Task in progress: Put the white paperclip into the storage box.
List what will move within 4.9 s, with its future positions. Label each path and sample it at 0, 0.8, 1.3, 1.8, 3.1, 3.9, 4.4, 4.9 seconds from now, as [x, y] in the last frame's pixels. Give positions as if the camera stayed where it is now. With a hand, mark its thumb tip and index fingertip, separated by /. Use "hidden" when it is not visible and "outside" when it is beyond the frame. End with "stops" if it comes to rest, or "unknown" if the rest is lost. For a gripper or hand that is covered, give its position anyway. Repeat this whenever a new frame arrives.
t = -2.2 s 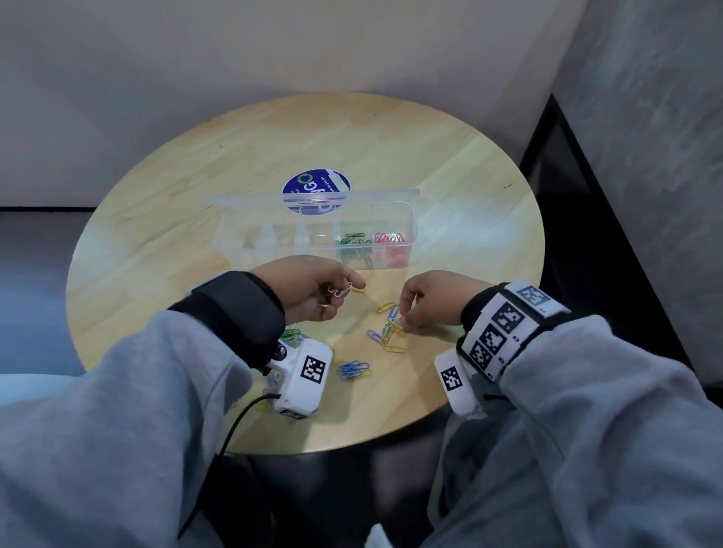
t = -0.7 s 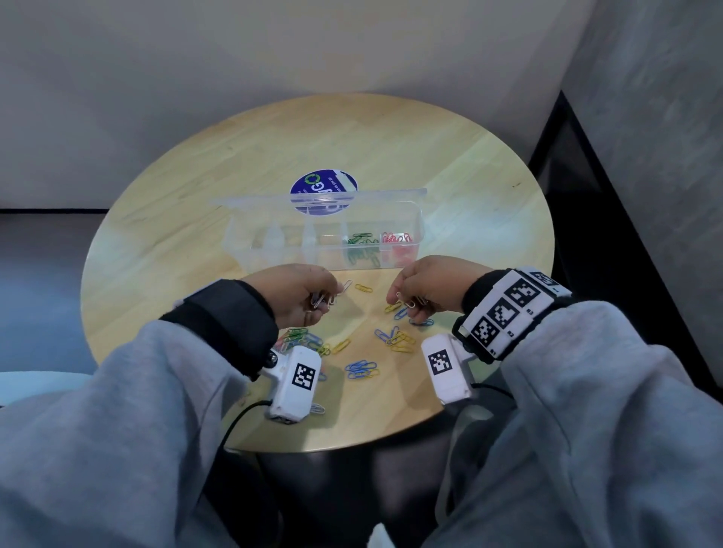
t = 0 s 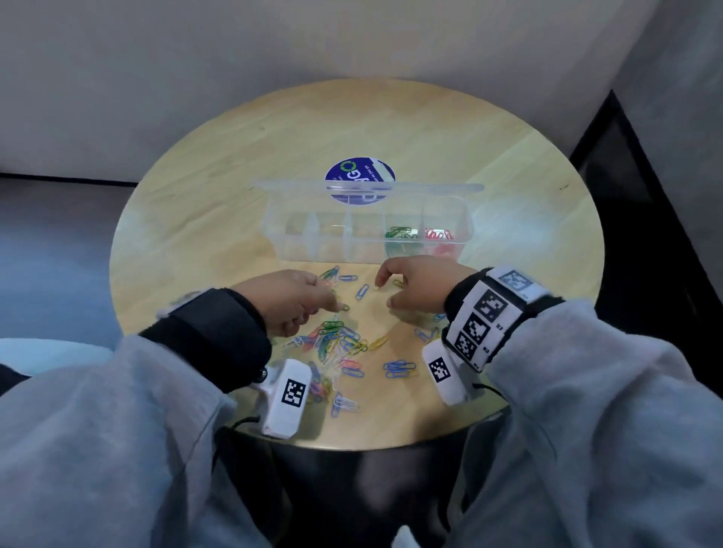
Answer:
bunch of white paperclips: hidden hidden hidden [313, 296] hidden hidden hidden [312, 331]
bunch of white paperclips: [422, 301] [395, 301] [394, 311] [393, 323] [380, 334] [378, 331] [392, 335] [389, 328]
left hand: [337, 307]/[327, 301] [338, 347]/[345, 339] [338, 350]/[339, 347] [301, 310]/[283, 301] [345, 374]/[332, 357] [339, 373]/[333, 361] [333, 372]/[327, 368] [326, 334]/[314, 330]
right hand: [388, 300]/[379, 287] [398, 298]/[395, 296] [391, 315]/[397, 311] [379, 316]/[369, 326] [372, 343]/[379, 338] [373, 338]/[373, 331] [386, 330]/[374, 328] [368, 318]/[365, 324]

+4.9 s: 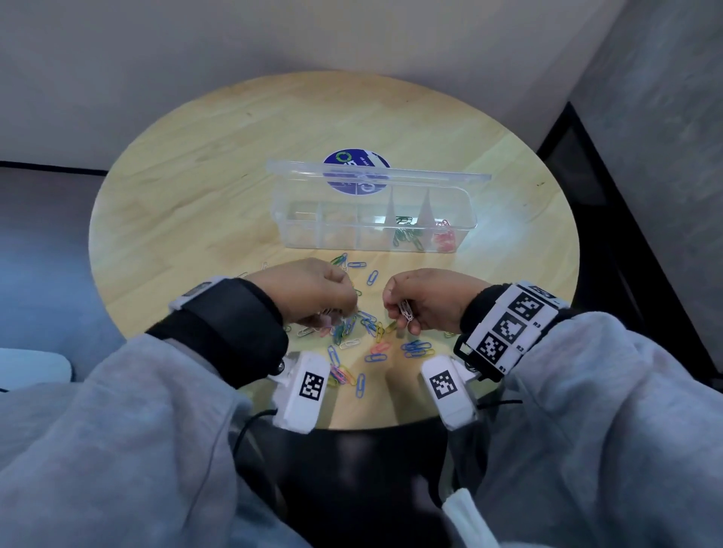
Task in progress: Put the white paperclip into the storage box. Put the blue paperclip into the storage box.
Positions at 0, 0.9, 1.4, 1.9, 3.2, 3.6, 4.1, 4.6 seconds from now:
bunch of white paperclips: [332, 315] hidden hidden [313, 289] [375, 221] stops
bunch of white paperclips: [406, 311] [385, 315] [374, 318] [410, 282] [383, 221] stops
left hand: [355, 316]/[348, 310] [310, 296]/[305, 290] [305, 329]/[309, 322] [328, 277]/[320, 272] [361, 215]/[374, 213] [374, 271]/[369, 265] [374, 283]/[365, 280] [376, 279]/[379, 267]
right hand: [388, 301]/[389, 306] [357, 352]/[352, 338] [371, 342]/[371, 343] [389, 275]/[394, 264] [418, 216]/[411, 208] [436, 328]/[433, 313] [414, 346]/[410, 342] [424, 342]/[416, 342]

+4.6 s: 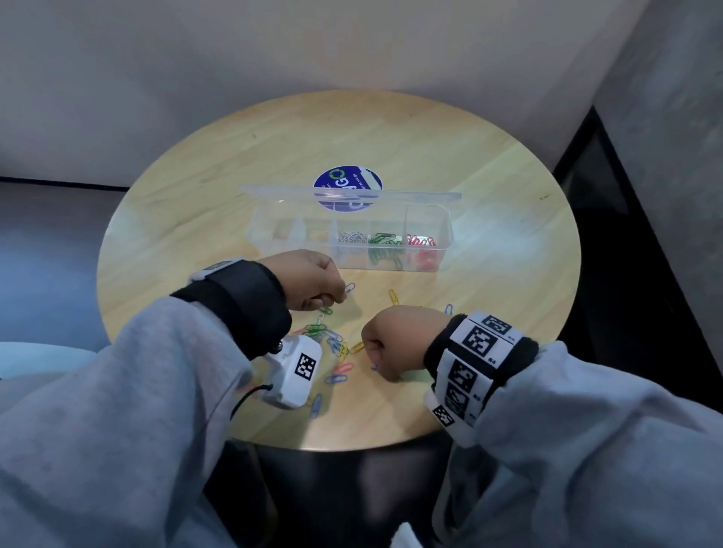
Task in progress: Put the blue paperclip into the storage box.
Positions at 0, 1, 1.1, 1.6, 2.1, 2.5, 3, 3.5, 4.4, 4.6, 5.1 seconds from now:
bunch of blue paperclips: [375, 367] [449, 284] [463, 277] [503, 297] [474, 281] [466, 292] [457, 304] [449, 316] [455, 317] [461, 310] [456, 304]
bunch of blue paperclips: [348, 288] [339, 360] [346, 351] [382, 298] [398, 310] [409, 319] [422, 329] [422, 329] hidden hidden hidden
left hand: [339, 299]/[337, 287] [331, 379]/[349, 374] [334, 377]/[345, 369] [375, 307]/[369, 294] [416, 313]/[421, 315] [405, 341]/[420, 308] [422, 336]/[424, 321] [425, 330]/[424, 319] [442, 323]/[439, 318] [440, 331]/[437, 325] [426, 328]/[419, 330]
right hand: [385, 365]/[379, 364] [424, 281]/[424, 272] [438, 268]/[435, 259] [494, 284]/[493, 271] [474, 299]/[466, 285] [458, 314]/[476, 308] [468, 316]/[463, 310] [449, 328]/[450, 307] [475, 322]/[475, 325] [480, 314]/[487, 311] [466, 316]/[469, 311]

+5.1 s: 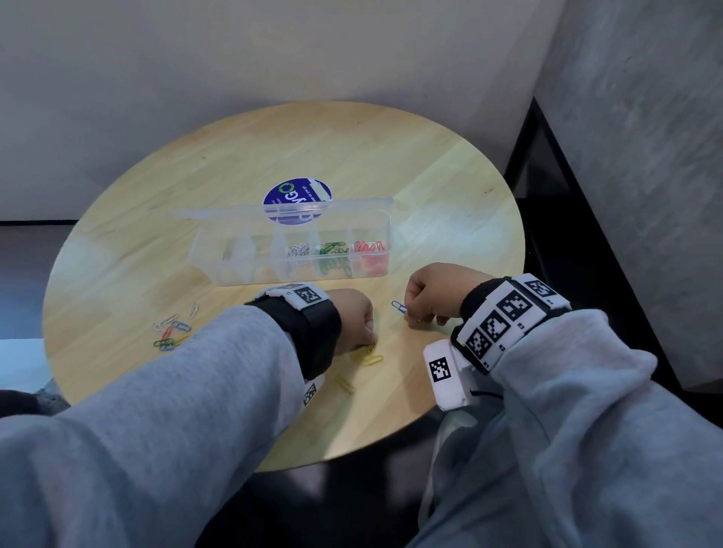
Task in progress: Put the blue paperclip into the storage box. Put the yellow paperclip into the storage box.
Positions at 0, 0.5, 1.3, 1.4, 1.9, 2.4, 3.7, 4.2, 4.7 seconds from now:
bunch of blue paperclips: [400, 306] [412, 304] [397, 291] [394, 289] [325, 264] [265, 238] [262, 256] stops
bunch of blue paperclips: hidden [328, 296] [262, 282] [254, 280] [211, 270] [236, 245] [258, 254] stops
left hand: [375, 333]/[367, 336] [338, 286]/[341, 289] [353, 335]/[355, 338] [347, 333]/[349, 336] [224, 252]/[221, 255] [228, 232]/[236, 221] [307, 360]/[308, 355] [347, 372]/[346, 364] [353, 375]/[350, 352]
right hand: [411, 316]/[412, 312] [402, 302]/[391, 302] [406, 292]/[379, 292] [403, 291]/[376, 289] [328, 272]/[299, 256] [271, 249]/[254, 227] [372, 354]/[360, 314] [368, 355]/[366, 339] [382, 349]/[378, 350]

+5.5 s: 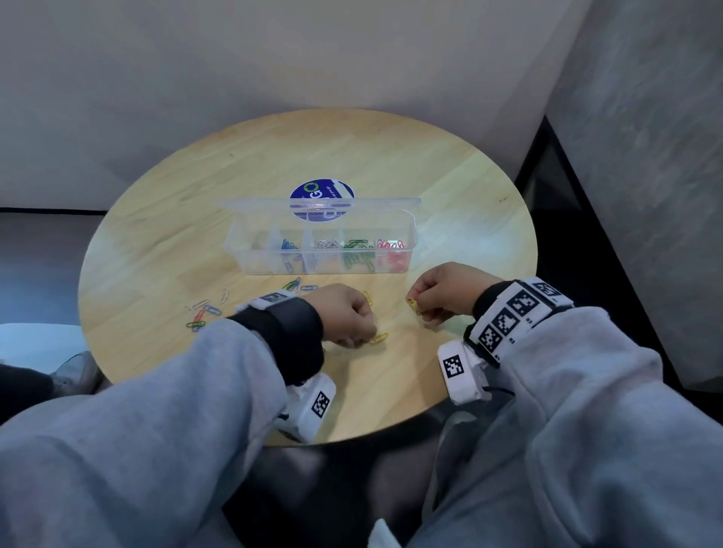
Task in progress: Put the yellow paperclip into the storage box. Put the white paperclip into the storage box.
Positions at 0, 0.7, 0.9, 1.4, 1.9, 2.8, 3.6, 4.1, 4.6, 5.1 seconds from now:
bunch of yellow paperclips: [413, 304] [425, 287] [430, 288] [431, 288] [429, 291] [417, 296] [299, 245] [259, 245] stops
bunch of yellow paperclips: [377, 338] [365, 316] [362, 310] [354, 295] [366, 300] hidden hidden hidden [249, 245] [249, 245]
left hand: [368, 333]/[371, 332] [383, 333]/[380, 325] [383, 339]/[382, 330] [362, 286]/[364, 284] [365, 291]/[365, 285] [367, 304]/[357, 305] [232, 234]/[225, 238] [226, 218]/[240, 205] [189, 277]/[189, 275] [172, 307]/[196, 297]
right hand: [419, 305]/[413, 307] [417, 273]/[412, 280] [413, 273]/[415, 282] [415, 276]/[416, 284] [411, 278]/[413, 288] [395, 279]/[398, 292] [290, 250]/[265, 232] [260, 236]/[253, 219] [276, 296]/[271, 295] [279, 299]/[280, 290]

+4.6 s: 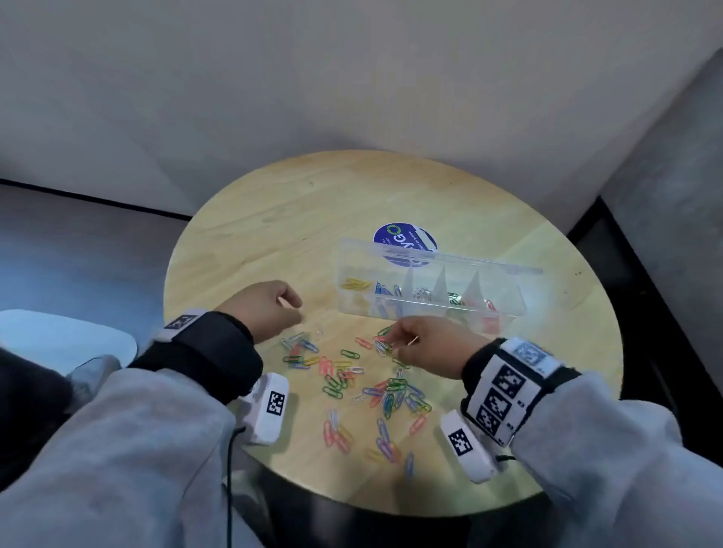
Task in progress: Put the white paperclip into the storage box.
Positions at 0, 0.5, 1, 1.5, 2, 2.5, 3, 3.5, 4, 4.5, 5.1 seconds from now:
a few white paperclips: hidden [293, 338] [310, 339] [311, 334] [318, 332] [320, 335] [320, 332] [304, 336] [285, 340] hidden hidden
a few white paperclips: hidden [384, 342] [396, 349] [408, 356] [401, 334] [391, 335] [390, 340] [390, 346] [389, 373] [395, 377] [401, 383]
left hand: [303, 312]/[301, 308] [272, 338]/[294, 329] [302, 347]/[302, 339] [303, 326]/[300, 323] [314, 335]/[305, 331] [317, 333]/[310, 334] [314, 323]/[318, 317] [315, 347]/[316, 340] [286, 334]/[289, 326] [324, 384]/[329, 383] [329, 408]/[343, 410]
right hand: [395, 346]/[384, 342] [387, 347]/[381, 336] [381, 349]/[385, 345] [402, 346]/[403, 343] [404, 335]/[406, 337] [388, 335]/[393, 330] [390, 357]/[397, 355] [397, 350]/[391, 343] [373, 361]/[369, 364] [363, 373]/[360, 372] [400, 384]/[407, 382]

